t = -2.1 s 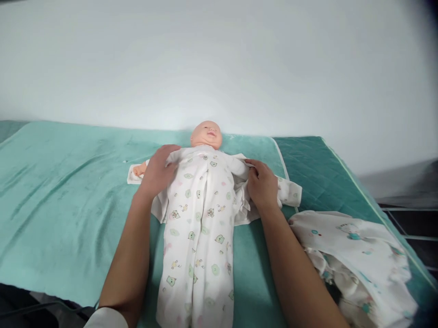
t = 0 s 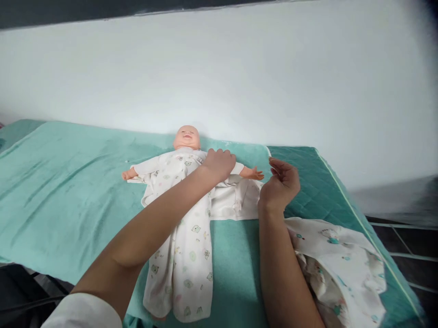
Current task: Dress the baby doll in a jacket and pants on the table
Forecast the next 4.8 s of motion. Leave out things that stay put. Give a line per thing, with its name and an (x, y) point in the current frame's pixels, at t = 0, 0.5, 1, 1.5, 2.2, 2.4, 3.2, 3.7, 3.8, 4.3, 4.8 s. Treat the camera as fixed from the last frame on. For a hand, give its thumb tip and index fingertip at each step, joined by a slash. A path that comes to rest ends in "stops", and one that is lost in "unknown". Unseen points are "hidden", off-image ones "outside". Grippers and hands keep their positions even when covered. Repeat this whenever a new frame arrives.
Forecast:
baby doll: (182, 168) (191, 167) stops
left hand: (225, 170)/(229, 162) (179, 164)/(179, 156) (184, 170)/(178, 171) (193, 179)/(184, 181) (182, 172)/(175, 174) (180, 170)/(174, 172) (182, 168)/(175, 174) (180, 167)/(173, 178) (181, 165)/(174, 176) (182, 164)/(173, 176) (179, 213)/(171, 206)
right hand: (272, 176)/(272, 161) (203, 179)/(203, 166) (199, 183)/(201, 166) (190, 193)/(196, 173) (214, 182)/(229, 196) (208, 191)/(226, 205) (196, 204)/(210, 208) (199, 199)/(213, 208) (200, 197)/(216, 207) (203, 190)/(219, 202) (211, 202)/(211, 199)

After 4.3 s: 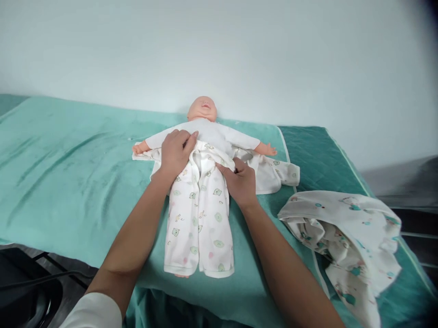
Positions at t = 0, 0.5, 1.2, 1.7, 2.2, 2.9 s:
white baby pants with pale green print: (200, 208) (202, 213) (201, 222) (202, 226) (198, 229) (202, 258)
left hand: (198, 133)/(185, 149) (192, 187)/(184, 181) (188, 213)/(182, 213) (185, 219)/(185, 216) (193, 265)/(181, 251) (174, 289)/(186, 256)
right hand: (218, 164)/(234, 176) (226, 175)/(226, 173) (211, 203)/(217, 203) (205, 256)/(215, 247) (207, 251)/(211, 246) (208, 321)/(209, 286)

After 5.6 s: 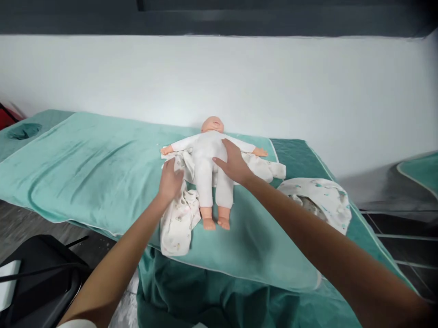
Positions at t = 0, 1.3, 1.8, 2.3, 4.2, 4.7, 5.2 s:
baby doll: (211, 150) (137, 136) (139, 139) stops
white baby pants with pale green print: (179, 219) (186, 217) (186, 217) (185, 209) hidden (19, 296) outside
white baby jacket with pale green print: (255, 168) (255, 168) (255, 168) (232, 169) hidden (28, 290) (4, 319)
left hand: (194, 167)/(193, 159) (129, 140)/(132, 149) (153, 157)/(152, 159) (203, 174)/(211, 167) unknown
right hand: (213, 156)/(221, 140) (146, 122)/(152, 116) (200, 143)/(207, 147) (215, 146)/(210, 149) (206, 208)/(202, 196) (206, 210)/(202, 196) (210, 214)/(204, 201)

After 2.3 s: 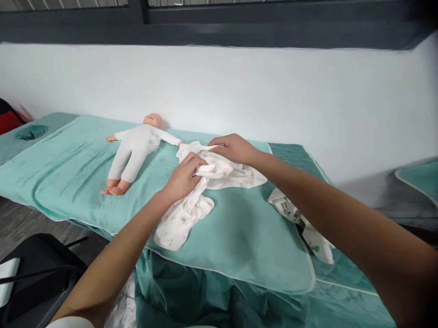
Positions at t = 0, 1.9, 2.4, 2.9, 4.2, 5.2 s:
white baby pants with pale green print: (183, 210) hidden (19, 292) (0, 301) hidden (43, 282)
white baby jacket with pale green print: (229, 171) hidden (32, 285) (4, 314) hidden hidden
white baby jacket with teal print: (286, 205) (286, 205) (286, 205) (286, 205) (293, 188) (209, 183)
white baby pants with teal print: (316, 242) (316, 242) (316, 242) (316, 242) (329, 189) (286, 193)
right hand: (212, 148)/(207, 151) (203, 208)/(200, 197) (203, 210)/(200, 197) (207, 215)/(202, 202) (283, 194)/(289, 187) unknown

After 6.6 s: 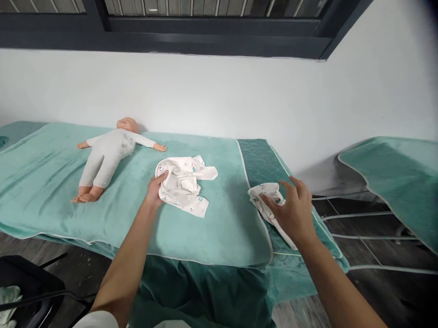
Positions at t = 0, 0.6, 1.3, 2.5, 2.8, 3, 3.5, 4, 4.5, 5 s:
white baby jacket with teal print: (183, 183) (172, 189) (209, 186) (198, 178) (202, 181) (204, 184) (200, 191) (191, 188) (193, 184) (193, 183)
white baby pants with teal print: (268, 200) (284, 220) stops
left hand: (167, 171)/(172, 168) (162, 157)/(165, 156) (150, 158)/(154, 156) (158, 159)/(165, 144) (151, 161)/(154, 159) (148, 161)/(150, 166) (151, 161)/(147, 167) (183, 178)/(185, 174) (187, 167)/(181, 157) (188, 164)/(182, 158)
right hand: (262, 201)/(274, 190) (203, 155)/(189, 150) (277, 172)/(258, 165) (242, 162)/(233, 156) (258, 168)/(248, 161) (272, 169)/(257, 161) (245, 166)/(240, 167) (196, 177)/(194, 171) (197, 170)/(201, 160) (196, 166)/(202, 159)

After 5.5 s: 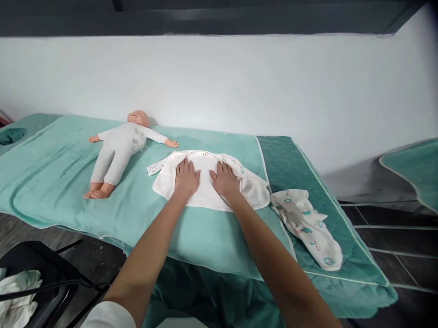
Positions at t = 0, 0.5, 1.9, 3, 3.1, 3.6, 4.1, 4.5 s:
left hand: (199, 170)/(191, 161) (193, 197)/(191, 195) (170, 195)/(169, 196) (150, 167)/(148, 160) (151, 170)/(151, 164) (180, 197)/(176, 205) (178, 194)/(175, 203) (177, 193)/(174, 203)
right hand: (213, 171)/(220, 162) (215, 191)/(220, 178) (209, 216)/(199, 210) (180, 197)/(184, 180) (179, 204)/(183, 186) (232, 184)/(228, 176) (267, 163)/(271, 166) (263, 162)/(265, 155)

